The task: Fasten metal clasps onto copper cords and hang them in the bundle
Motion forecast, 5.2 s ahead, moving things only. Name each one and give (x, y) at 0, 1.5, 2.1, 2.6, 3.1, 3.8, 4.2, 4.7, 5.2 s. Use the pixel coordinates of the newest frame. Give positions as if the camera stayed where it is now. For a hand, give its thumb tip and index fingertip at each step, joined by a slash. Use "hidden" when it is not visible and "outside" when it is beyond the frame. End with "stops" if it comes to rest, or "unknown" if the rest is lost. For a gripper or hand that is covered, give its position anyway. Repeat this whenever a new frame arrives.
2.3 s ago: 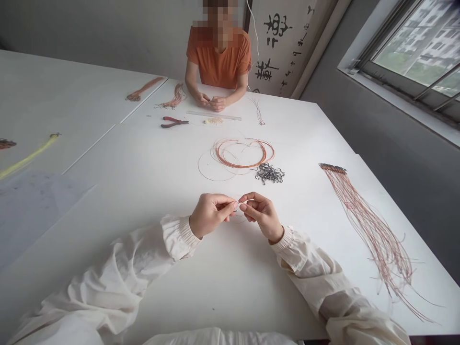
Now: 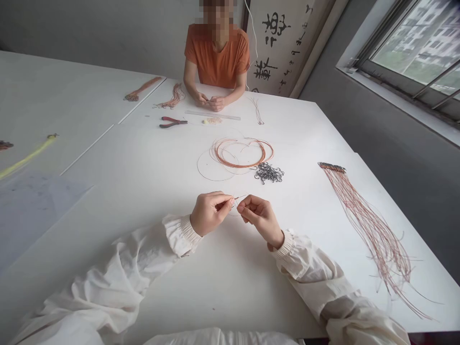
copper cord with metal clasp: (237, 198) (238, 208) (245, 217) (243, 214) (238, 204) (243, 215) (239, 206) (244, 216) (224, 184)
left hand: (234, 201)/(234, 210) (236, 209)/(231, 222) (242, 219)/(239, 229) (240, 214)/(240, 222) (235, 205)/(234, 215) (241, 213)/(241, 223) (236, 208)/(234, 220) (242, 216)/(242, 226) (204, 164)/(206, 170)

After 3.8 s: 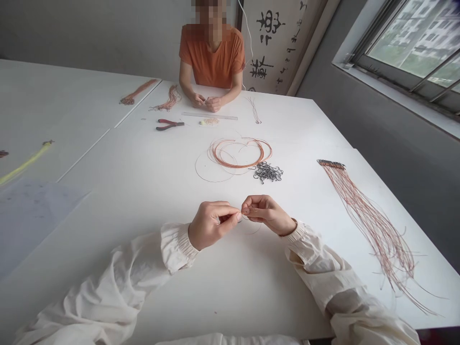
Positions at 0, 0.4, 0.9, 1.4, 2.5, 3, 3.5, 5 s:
copper cord with metal clasp: (243, 217) (238, 208) (243, 217) (222, 185) (239, 217) (240, 218) (240, 219) (241, 202)
left hand: (240, 215)/(241, 225) (236, 209)/(234, 221) (241, 217)/(242, 227) (201, 166)/(204, 172) (237, 205)/(237, 219) (242, 215)/(240, 229) (240, 214)/(239, 227) (227, 199)/(227, 212)

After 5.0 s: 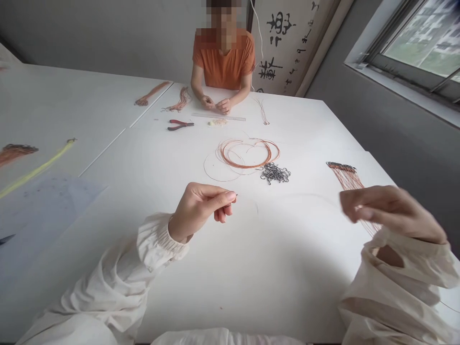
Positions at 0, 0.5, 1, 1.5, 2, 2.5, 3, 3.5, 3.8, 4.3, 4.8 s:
copper cord with metal clasp: (248, 199) (246, 214) (246, 211) (245, 217) (245, 217) (245, 216) (247, 213) (246, 209) (250, 211) (249, 218) (255, 220)
left hand: (235, 196)/(234, 208) (243, 213)/(242, 224) (240, 211)/(245, 213) (240, 213)/(243, 220) (240, 214)/(241, 221) (240, 210)/(241, 218) (241, 215)/(250, 215) (239, 208)/(244, 208) (242, 211)/(244, 217) (244, 220)/(246, 228) (241, 222)/(242, 229)

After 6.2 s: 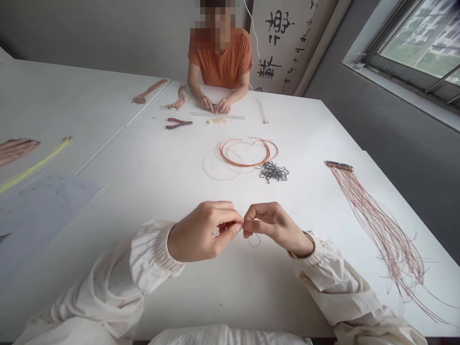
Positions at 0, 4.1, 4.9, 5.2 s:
left hand: (237, 224)/(242, 233) (267, 243)/(270, 250) (266, 249)/(271, 256) (266, 250)/(272, 256)

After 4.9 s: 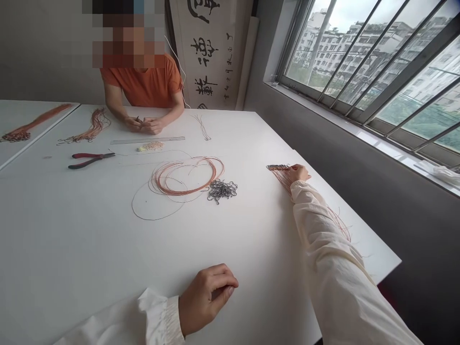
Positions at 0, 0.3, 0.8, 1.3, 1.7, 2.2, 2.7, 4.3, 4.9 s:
thin copper cord: hidden hidden hidden (183, 186) (211, 257) (155, 307) (182, 267) (185, 276) (188, 274)
left hand: (232, 289)/(239, 295) (233, 290)/(240, 294) (237, 295)/(246, 294) (223, 282)/(231, 274) (189, 278)/(195, 280) (169, 240)/(175, 222) (208, 228)/(210, 230) (208, 235)/(210, 237) (209, 234)/(210, 236)
right hand: (290, 168)/(289, 171) (290, 165)/(289, 168) (204, 183)/(206, 184) (186, 187)/(188, 191) (245, 217)/(244, 224) (208, 232)/(209, 235) (212, 216)/(212, 215) (228, 204)/(226, 206) (225, 203)/(224, 206)

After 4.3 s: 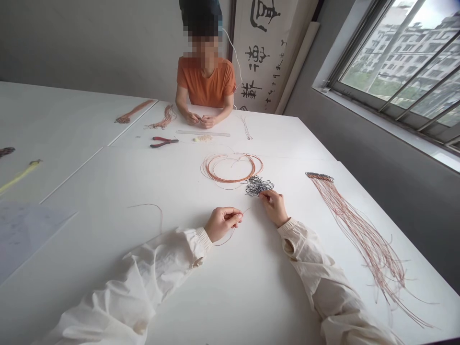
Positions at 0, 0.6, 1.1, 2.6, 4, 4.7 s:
thin copper cord: (221, 243) (223, 243) (222, 243) (240, 205) (224, 240) (216, 249)
dark metal hook clasp: hidden (259, 192) (261, 194) (242, 209) (249, 203) (244, 219)
left hand: (244, 216)/(244, 219) (244, 216)/(244, 219) (242, 213)/(242, 217) (238, 208)/(240, 212) (238, 210)/(238, 217) (240, 222)/(244, 226)
right hand: (262, 196)/(259, 198) (259, 194)/(257, 197) (260, 194)/(258, 196) (246, 206)/(245, 211) (255, 204)/(253, 204) (247, 217)/(246, 221)

